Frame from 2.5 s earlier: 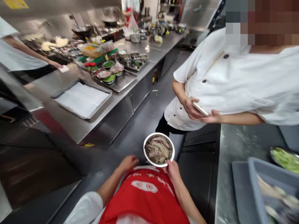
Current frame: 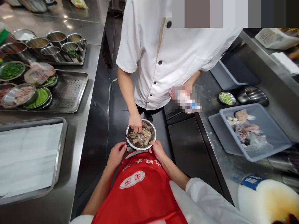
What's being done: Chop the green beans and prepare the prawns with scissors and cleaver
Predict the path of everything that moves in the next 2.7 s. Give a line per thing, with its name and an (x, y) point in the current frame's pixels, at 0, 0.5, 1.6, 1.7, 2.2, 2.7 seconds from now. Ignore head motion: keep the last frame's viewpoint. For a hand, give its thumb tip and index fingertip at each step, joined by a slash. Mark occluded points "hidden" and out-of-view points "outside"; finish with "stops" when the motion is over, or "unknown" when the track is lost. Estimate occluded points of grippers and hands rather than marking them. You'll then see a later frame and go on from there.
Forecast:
steel bowl of raw prawns: (141, 134) (143, 134) (137, 138) (135, 138) (116, 136) (60, 141)
left hand: (126, 147)/(127, 144) (131, 143)/(133, 142) (126, 145)/(128, 147) (125, 146)/(125, 147) (108, 148)/(107, 150) (67, 150)/(64, 153)
right hand: (150, 143)/(149, 145) (151, 143)/(150, 145) (145, 145)/(146, 150) (142, 145)/(144, 150) (133, 139)/(135, 139) (133, 131)/(135, 133)

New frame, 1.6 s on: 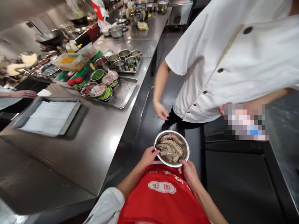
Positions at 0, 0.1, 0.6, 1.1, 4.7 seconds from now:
steel bowl of raw prawns: (171, 149) (170, 148) (151, 139) (111, 126) hidden
left hand: (159, 151)/(159, 154) (157, 151)/(157, 153) (142, 146)/(141, 147) (113, 135)/(111, 136) outside
right hand: (180, 159)/(180, 166) (177, 158)/(177, 166) (169, 148)/(169, 149) (168, 140)/(168, 142) outside

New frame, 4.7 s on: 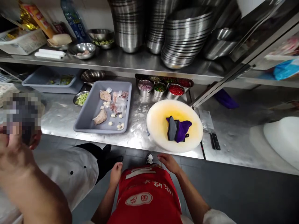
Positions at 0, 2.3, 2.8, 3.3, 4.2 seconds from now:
shallow steel bowl: hidden (149, 122) (149, 121) (145, 124) (139, 119)
left hand: (124, 157)/(124, 159) (130, 116)/(131, 114) (122, 116)/(124, 117) (124, 113)/(124, 112) (105, 110)/(107, 104)
right hand: (158, 157)/(156, 158) (158, 123)/(159, 117) (157, 123)/(158, 118) (153, 125)/(155, 120) (146, 118)/(148, 113)

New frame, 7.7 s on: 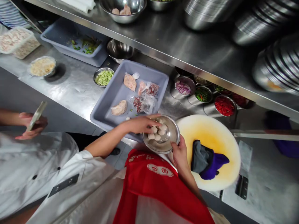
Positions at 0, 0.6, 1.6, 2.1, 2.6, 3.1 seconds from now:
shallow steel bowl: (161, 134) (167, 142) (167, 141) (168, 139) (169, 139) (167, 136)
handful of round white scallops: hidden hidden (139, 129) (139, 130) (142, 124) (157, 119)
left hand: (151, 130)/(158, 125) (140, 133)/(144, 128) (143, 133)/(143, 131) (144, 130)/(143, 132) (145, 116)/(144, 123) (162, 113)/(164, 117)
right hand: (172, 141)/(175, 133) (177, 151)/(180, 143) (177, 152)/(181, 144) (178, 150)/(183, 143) (178, 150)/(183, 143) (177, 148)/(181, 140)

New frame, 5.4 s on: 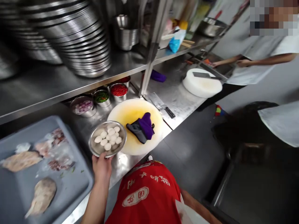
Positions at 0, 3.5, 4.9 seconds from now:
shallow steel bowl: (107, 139) (179, 102) (179, 102)
black smartphone: hidden (232, 191) (123, 137)
left hand: (108, 149)/(101, 146) (178, 205)/(175, 207) (130, 183)/(130, 190)

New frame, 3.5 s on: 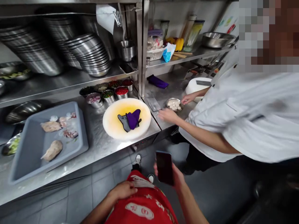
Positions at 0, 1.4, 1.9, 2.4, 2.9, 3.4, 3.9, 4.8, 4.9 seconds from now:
black smartphone: (164, 167) (106, 120) (110, 114) (112, 113) (110, 112) (84, 89) (83, 87) (79, 83) (79, 83)
left hand: (140, 194)/(137, 196) (106, 160)/(105, 167) unknown
right hand: (161, 149)/(155, 155) (104, 125)/(105, 119) (110, 120)/(109, 113) (113, 119)/(111, 112) (110, 113)/(108, 111) (82, 86)/(84, 88) (83, 80)/(84, 87) (77, 81)/(81, 80) (76, 80)/(78, 77)

